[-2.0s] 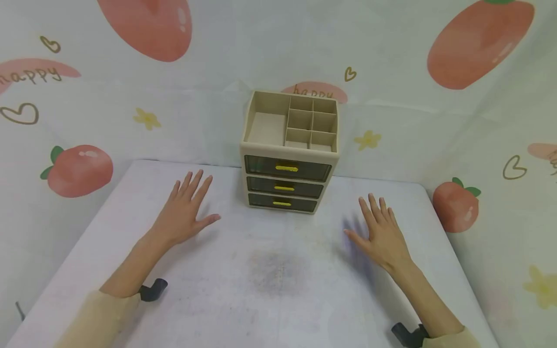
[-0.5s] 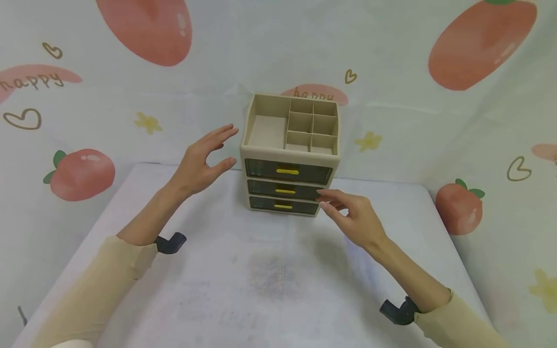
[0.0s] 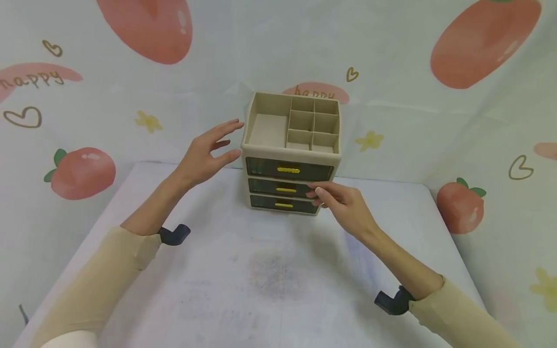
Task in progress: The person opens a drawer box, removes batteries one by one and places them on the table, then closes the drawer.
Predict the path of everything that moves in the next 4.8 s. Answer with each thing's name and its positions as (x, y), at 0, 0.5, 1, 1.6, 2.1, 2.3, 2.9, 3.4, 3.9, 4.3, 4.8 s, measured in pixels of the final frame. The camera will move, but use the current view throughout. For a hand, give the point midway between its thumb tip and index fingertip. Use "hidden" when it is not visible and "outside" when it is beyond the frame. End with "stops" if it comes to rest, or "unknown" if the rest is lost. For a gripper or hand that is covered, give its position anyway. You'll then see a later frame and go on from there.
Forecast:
translucent gray drawer with gold handle: (288, 170) (288, 170) (288, 170) (288, 170) (289, 169) (289, 169) (289, 171) (290, 174) (290, 177) (289, 179) (290, 182)
left hand: (238, 138) (247, 129) (254, 129) stops
right hand: (310, 190) (303, 178) (295, 173) (289, 171) (288, 171) (287, 171) (288, 176) (288, 180) (288, 183) (288, 188) (289, 194)

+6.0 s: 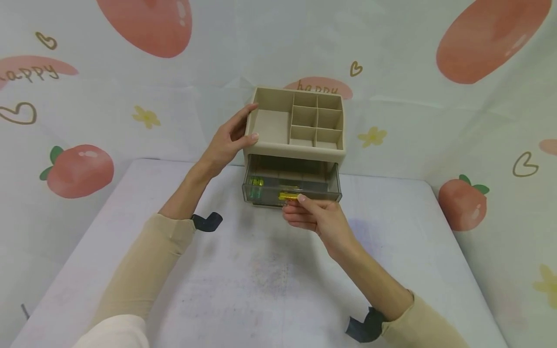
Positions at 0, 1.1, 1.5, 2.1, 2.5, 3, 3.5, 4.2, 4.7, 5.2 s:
right hand: (289, 202) (290, 220) (290, 223) (290, 223) (291, 225) (297, 232) (299, 229) (298, 211) (294, 199) (287, 192)

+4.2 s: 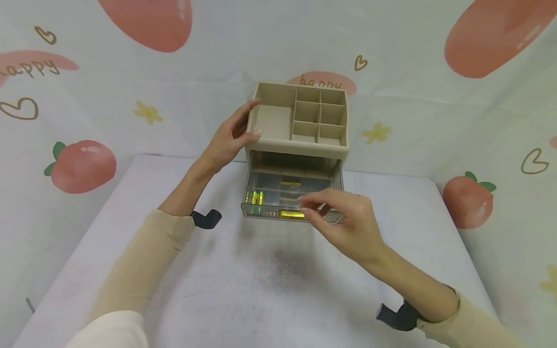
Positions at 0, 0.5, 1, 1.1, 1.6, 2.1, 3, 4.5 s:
right hand: (300, 210) (296, 197) (289, 190) (287, 190) (279, 189) (271, 193) (262, 200) (258, 201)

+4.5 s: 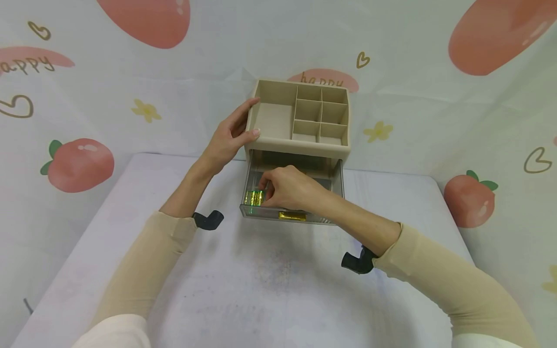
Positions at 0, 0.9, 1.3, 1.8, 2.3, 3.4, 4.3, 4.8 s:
gold and green battery: (259, 199) (260, 196) (261, 193) (266, 184) (268, 183) (286, 171) (317, 171) (338, 169)
right hand: (259, 200) (258, 198) (258, 196) (261, 188) (263, 185) (283, 173) (314, 173) (335, 171)

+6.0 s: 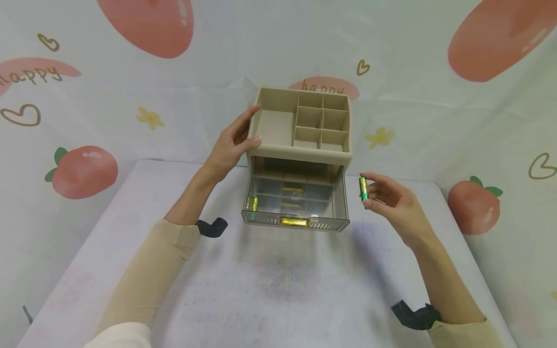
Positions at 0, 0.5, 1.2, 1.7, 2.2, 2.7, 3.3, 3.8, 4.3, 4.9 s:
gold and green battery: (364, 189) (360, 195) (355, 202) (352, 207) (349, 209) hidden hidden hidden hidden hidden
right hand: (361, 190) (358, 198) (354, 204) (352, 208) (348, 210) (348, 214) stops

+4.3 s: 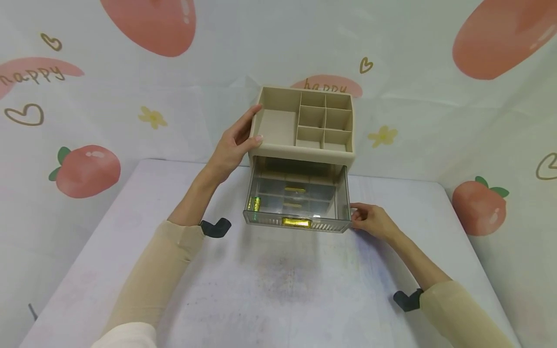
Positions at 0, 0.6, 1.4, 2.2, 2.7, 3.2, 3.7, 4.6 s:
right hand: (350, 216) (350, 216) (360, 201) (363, 192) (359, 187) (349, 183) (331, 185) (299, 192)

